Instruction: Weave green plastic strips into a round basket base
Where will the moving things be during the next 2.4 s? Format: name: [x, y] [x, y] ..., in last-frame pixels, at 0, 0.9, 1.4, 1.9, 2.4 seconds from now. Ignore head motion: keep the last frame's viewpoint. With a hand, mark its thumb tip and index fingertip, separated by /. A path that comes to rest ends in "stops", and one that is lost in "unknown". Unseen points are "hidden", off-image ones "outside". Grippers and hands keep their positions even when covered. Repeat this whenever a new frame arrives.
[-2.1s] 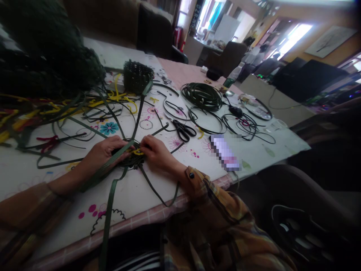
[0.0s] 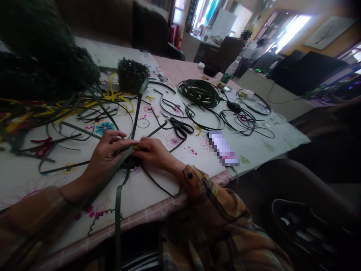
left hand: [130, 148]/[135, 142] [132, 149]/[127, 152] [141, 148]/[136, 152] [128, 162]/[124, 166] [123, 145]/[122, 149]
right hand: [133, 153]/[137, 156] [140, 140]/[146, 146] [139, 142]/[144, 148] [141, 141]/[147, 148] [137, 144]/[145, 150]

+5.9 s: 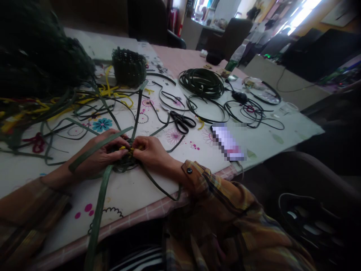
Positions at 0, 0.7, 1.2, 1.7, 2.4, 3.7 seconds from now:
right hand: [133, 153]/[133, 153] [136, 155]/[137, 154] [139, 154]/[136, 153] [139, 151]/[137, 150] [142, 141]/[147, 145] [131, 152]/[124, 155]

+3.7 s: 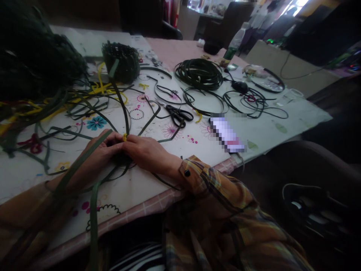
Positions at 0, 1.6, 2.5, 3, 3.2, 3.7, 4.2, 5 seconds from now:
left hand: [131, 143]/[128, 144] [139, 144]/[129, 143] [132, 147]/[128, 149] [127, 148]/[124, 149] [129, 153]/[125, 151] [130, 152]/[126, 156] [130, 155]/[123, 161] [128, 148]/[124, 152]
right hand: [127, 150]/[120, 152] [134, 139]/[137, 141] [129, 140]/[136, 144] [126, 154]/[136, 155] [127, 153]/[134, 155] [127, 158]/[133, 153] [130, 145]/[133, 146] [129, 141]/[136, 143]

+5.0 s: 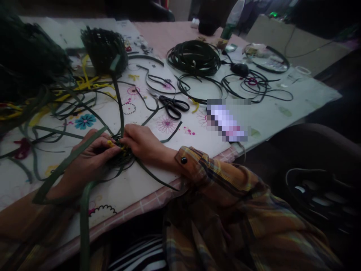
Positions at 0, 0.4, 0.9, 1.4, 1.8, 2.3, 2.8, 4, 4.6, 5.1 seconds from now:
green woven basket base with yellow ties: [120, 153] [121, 152] [120, 154] [119, 154] [121, 153] [128, 148] [131, 147] [123, 152] [122, 151] [124, 151]
left hand: [118, 146]/[115, 151] [126, 155]/[123, 159] [122, 144]/[116, 148] [128, 144]/[114, 146] [121, 136]/[118, 141] [134, 158]/[133, 153] [130, 155]/[129, 161] [118, 144]/[115, 151] [118, 141]/[111, 147] [123, 151]/[120, 151]
right hand: [120, 139]/[127, 140] [120, 137]/[127, 141] [119, 141]/[128, 143] [122, 154]/[126, 157] [114, 148]/[123, 144] [133, 135]/[136, 140] [135, 132]/[137, 137] [130, 156]/[142, 150] [118, 141]/[137, 138] [119, 133]/[137, 135]

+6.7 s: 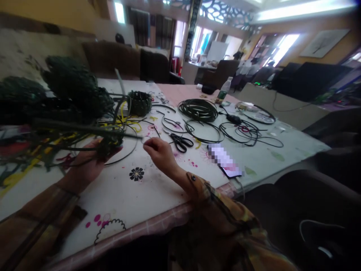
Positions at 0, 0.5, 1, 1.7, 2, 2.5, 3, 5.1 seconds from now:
green woven basket base with yellow ties: [123, 156] [104, 140] [113, 145] [114, 148] [124, 153] [128, 162] [130, 163] [119, 159]
right hand: [142, 145]/[145, 148] [111, 140]/[114, 143] [117, 147]/[119, 147] [126, 131]/[129, 137] [123, 152]/[124, 152] [139, 162]/[131, 163] [136, 161]/[138, 164] [138, 146]/[137, 151]

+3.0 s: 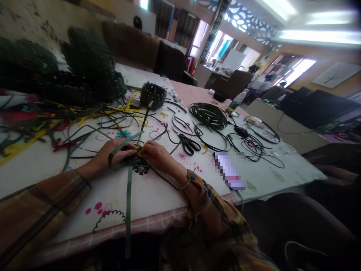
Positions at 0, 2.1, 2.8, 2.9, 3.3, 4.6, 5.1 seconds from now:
green woven basket base with yellow ties: [136, 155] [128, 149] [131, 140] [133, 140] [146, 141] [140, 143] [139, 143]
left hand: [137, 151]/[134, 151] [121, 153]/[111, 154] [123, 136]/[119, 135] [127, 135]/[123, 135] [129, 125]/[128, 125] [149, 134]/[145, 134] [149, 133]/[143, 130]
right hand: [142, 154]/[144, 158] [150, 140]/[146, 145] [149, 144]/[147, 148] [149, 143]/[148, 150] [159, 142]/[159, 147] [163, 142]/[161, 146] [156, 146]/[160, 151]

